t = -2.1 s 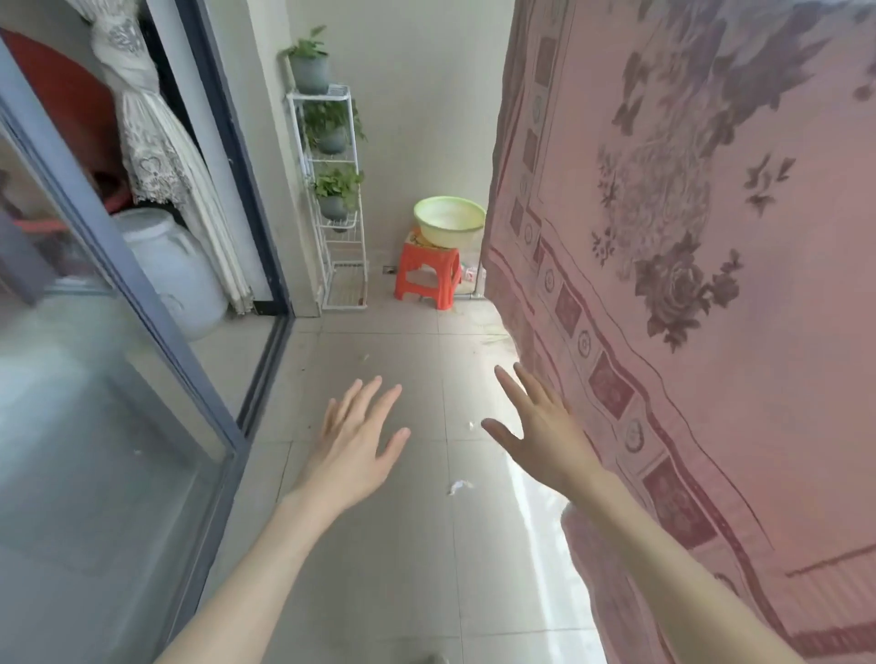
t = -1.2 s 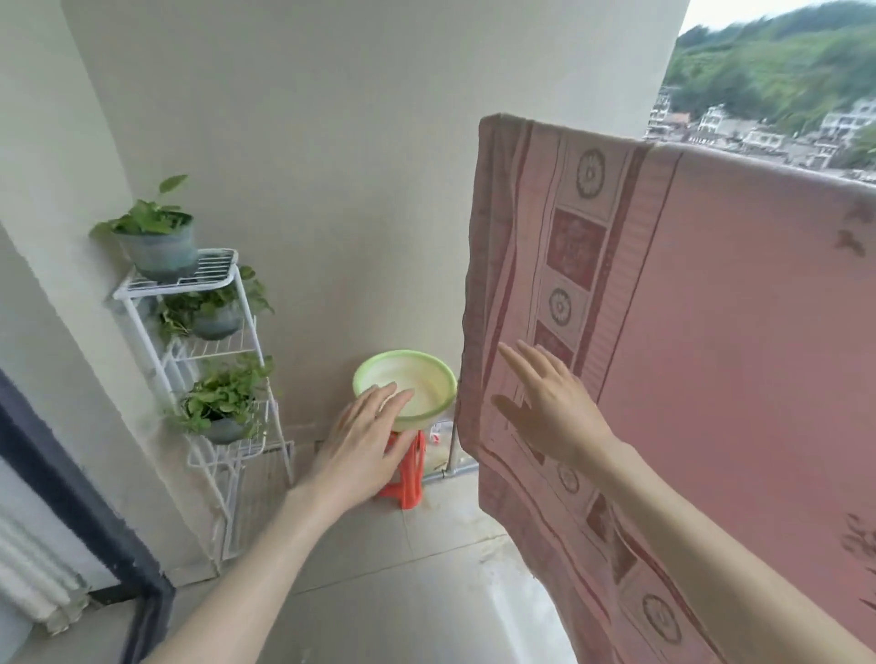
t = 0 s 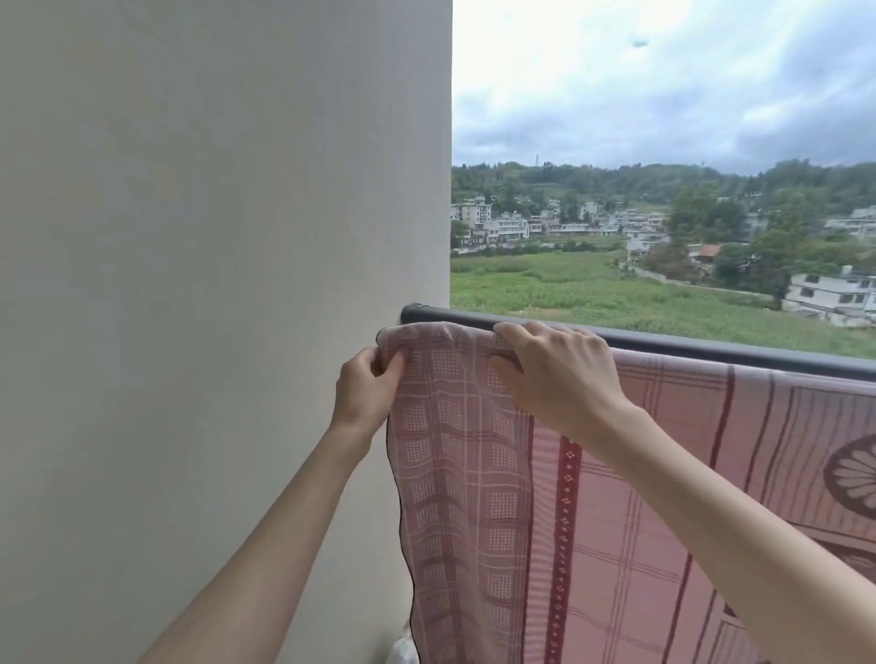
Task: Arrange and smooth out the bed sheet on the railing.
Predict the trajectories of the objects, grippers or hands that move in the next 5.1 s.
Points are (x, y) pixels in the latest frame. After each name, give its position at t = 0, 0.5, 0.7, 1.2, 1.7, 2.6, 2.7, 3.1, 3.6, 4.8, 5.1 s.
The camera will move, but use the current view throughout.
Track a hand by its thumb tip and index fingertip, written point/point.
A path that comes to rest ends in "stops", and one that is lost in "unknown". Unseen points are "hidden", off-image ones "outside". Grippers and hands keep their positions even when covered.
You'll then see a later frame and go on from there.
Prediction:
pink patterned bed sheet: (616, 513) (621, 526) (624, 539) (644, 522) (617, 483) (561, 541) (562, 538) (566, 535) outside stops
left hand: (403, 345)/(403, 363) (401, 395)/(401, 396) (419, 474)/(414, 461) (424, 610)/(426, 612) (405, 625)/(405, 628) (399, 578)/(407, 553) (419, 560)/(427, 540) (412, 592)/(411, 604) outside/(395, 652) unknown
right hand: (491, 348)/(498, 331) (500, 372)/(517, 324) (498, 372)/(519, 321) (457, 487)/(455, 426) (463, 640)/(466, 571) (480, 649)/outside (467, 646)/outside (424, 644)/(422, 612) outside/(446, 633) unknown

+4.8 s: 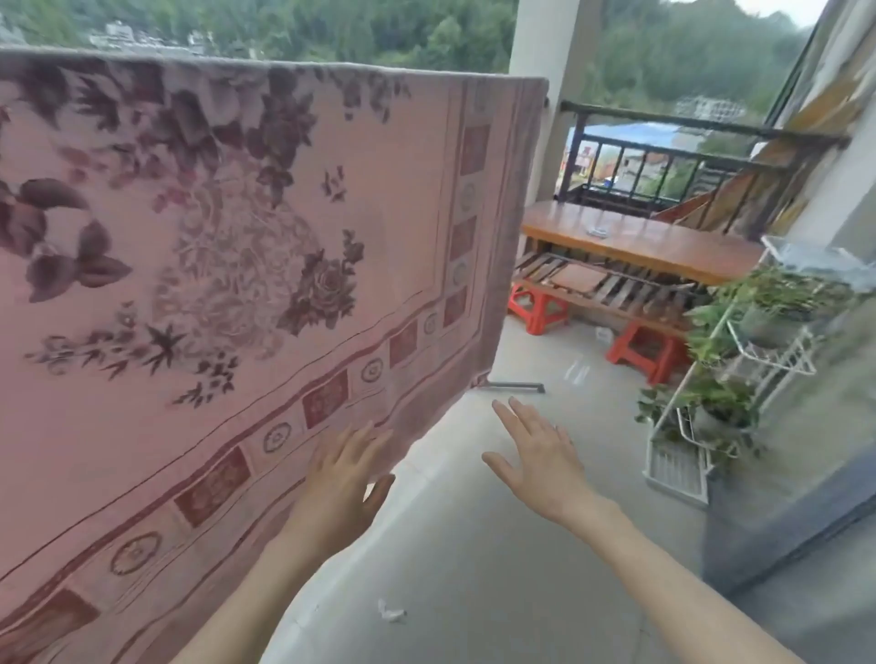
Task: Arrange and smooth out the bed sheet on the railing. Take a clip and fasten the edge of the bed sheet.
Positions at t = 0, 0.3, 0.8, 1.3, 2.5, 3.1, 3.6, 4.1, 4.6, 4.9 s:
pink patterned bed sheet: (233, 288) (233, 288) (233, 288) (233, 288) (233, 288) (233, 288) (233, 288) (233, 288) (519, 148) (527, 144)
pale blue plastic clip: hidden hidden hidden hidden (603, 228) (608, 218) (564, 212) (537, 209) hidden hidden
left hand: (390, 473)/(392, 425) (511, 350)/(508, 320) (598, 276)/(594, 260) (601, 246)/(597, 237) (596, 234)/(593, 231) (594, 236)/(590, 236) (561, 229)/(553, 229) (533, 212)/(528, 212) (523, 189)/(524, 187) (522, 184)/(528, 176)
right hand: (485, 446)/(496, 395) (579, 342)/(588, 310) (646, 271)/(651, 252) (631, 242)/(633, 230) (606, 227)/(606, 231) (611, 221)/(611, 222) (567, 211)/(564, 211) (531, 205)/(532, 205) (518, 172)/(512, 174) (517, 171)/(521, 171)

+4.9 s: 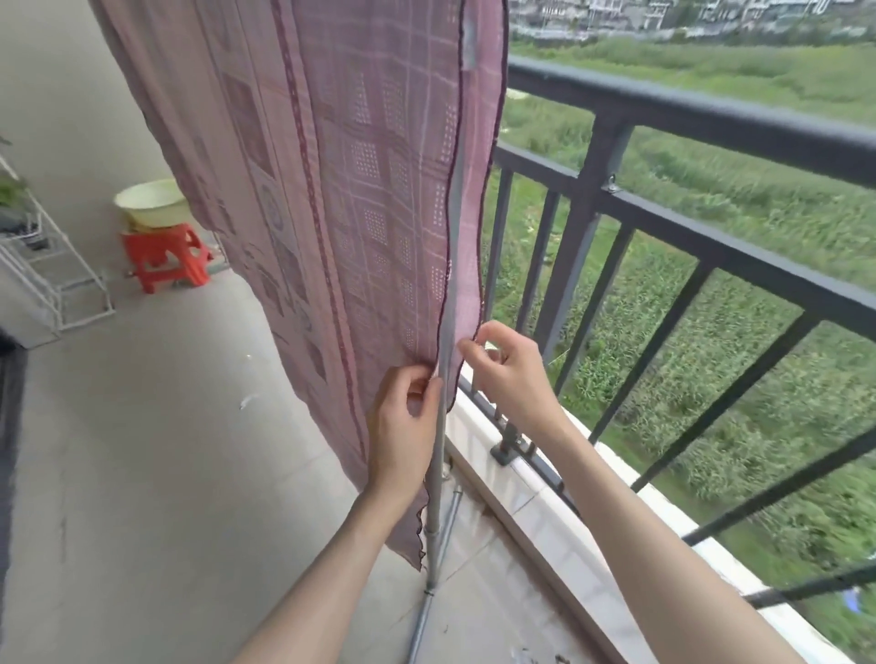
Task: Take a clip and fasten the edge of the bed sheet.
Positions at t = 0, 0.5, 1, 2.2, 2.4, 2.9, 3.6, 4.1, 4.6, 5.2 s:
pink patterned bed sheet: (322, 205) (335, 206) (332, 208) (336, 215) (332, 219) (329, 223) (327, 216) (326, 218) (326, 207) (397, 451)
pale blue plastic clip: hidden hidden (537, 406) (487, 388) (465, 418) (477, 443) (494, 399) (471, 382) (469, 383) (464, 383)
left hand: (437, 378)/(440, 378) (466, 374)/(456, 376) (451, 378)/(451, 385) (452, 399)/(458, 393) (466, 395)/(465, 393) (454, 383)/(455, 390) (449, 389)/(450, 392) (450, 398)/(453, 396) (466, 421)/(461, 407) outside
right hand: (460, 341)/(473, 359) (463, 348)/(470, 370) (539, 379)/(525, 371) (509, 390)/(503, 395) (511, 383)/(495, 381) (483, 397)/(473, 423) (509, 405)/(513, 393) (478, 393)/(486, 389) (472, 405)/(501, 363) outside

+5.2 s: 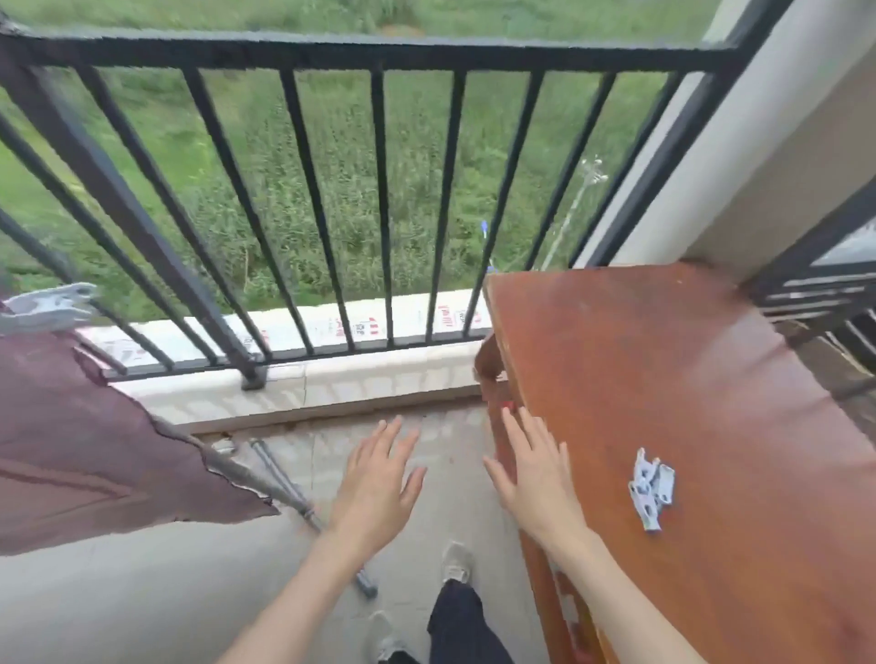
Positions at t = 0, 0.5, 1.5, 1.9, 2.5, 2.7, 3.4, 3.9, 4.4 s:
pink patterned bed sheet: (89, 445) (89, 445) (89, 445) (89, 445) outside outside (74, 384) (100, 401) (86, 387)
pale blue plastic clip: (645, 505) (645, 505) (423, 454) (322, 416) (218, 390) (181, 393) (179, 378) (221, 353) (241, 362)
left hand: (422, 462)/(417, 419) (599, 570)/(601, 529) (321, 539)/(310, 523) (222, 456)/(176, 471) (164, 456)/(173, 454) (165, 457)/(180, 453) (196, 460)/(192, 458) (169, 518)/(167, 515) (201, 512)/(197, 504)
right hand: (489, 452)/(507, 403) (650, 527)/(675, 521) (415, 482)/(417, 469) (302, 436)/(309, 419) (202, 405)/(191, 406) (159, 412)/(153, 416) (176, 386)/(172, 387) (225, 351)/(219, 360) (234, 369)/(238, 371)

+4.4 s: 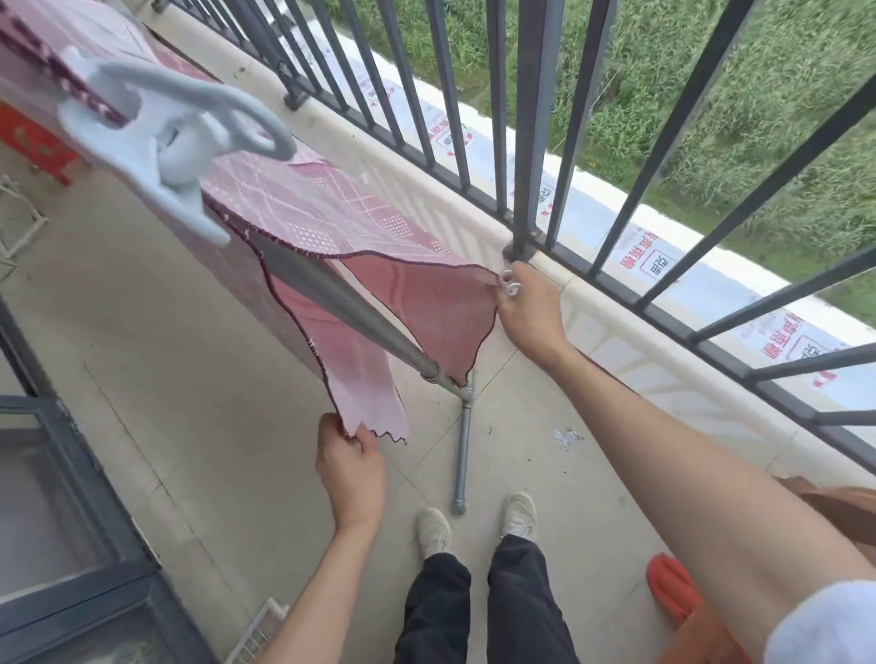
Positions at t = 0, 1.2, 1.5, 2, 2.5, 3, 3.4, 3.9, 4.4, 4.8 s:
pink patterned bed sheet: (301, 253) (225, 237) (225, 240) (212, 226) (204, 220) (209, 212) (422, 390) stops
pale blue plastic clip: (509, 283) (480, 403) (478, 403) (444, 400) (439, 402) (434, 376) (447, 379) stops
left hand: (355, 426)/(356, 420) (414, 360)/(415, 369) (409, 363)/(422, 387) (410, 365)/(417, 382) (405, 369)/(419, 387) (410, 375)/(424, 387) (428, 400)/(432, 397) (517, 585)/(526, 522) outside outside
right hand: (497, 284)/(497, 294) (473, 366)/(467, 377) (478, 372)/(468, 388) (449, 392)/(442, 421) (449, 398)/(436, 427) (442, 373)/(425, 402) (466, 387)/(448, 411) (597, 631)/(665, 588) outside outside

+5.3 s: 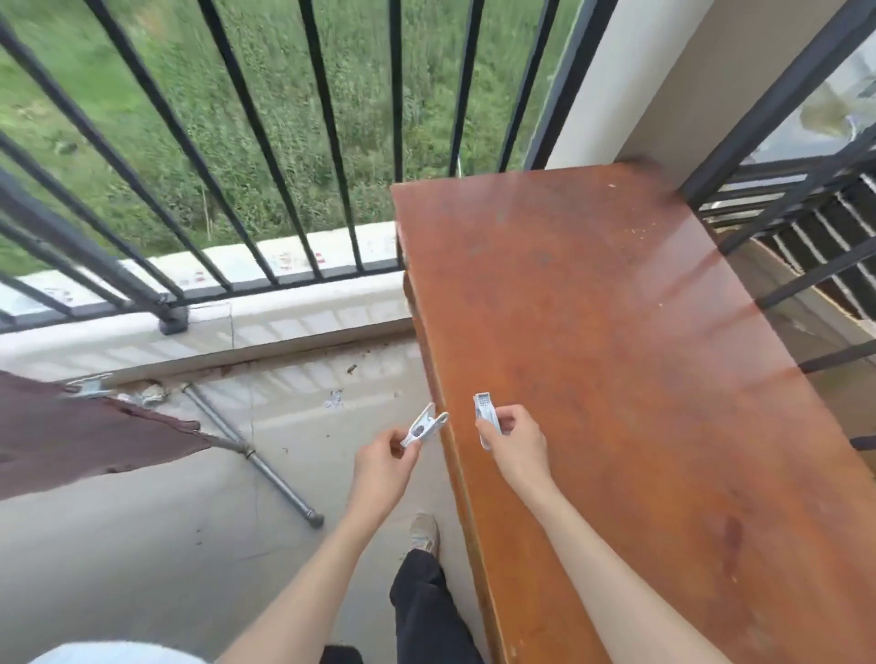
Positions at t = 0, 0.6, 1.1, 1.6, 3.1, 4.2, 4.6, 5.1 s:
pale blue plastic clip: (424, 426) outside outside hidden hidden hidden hidden hidden
pale blue plastic clip: (486, 416) outside outside hidden hidden hidden hidden hidden
left hand: (415, 438)/(413, 440) outside outside unknown
right hand: (479, 420)/(487, 417) outside outside unknown

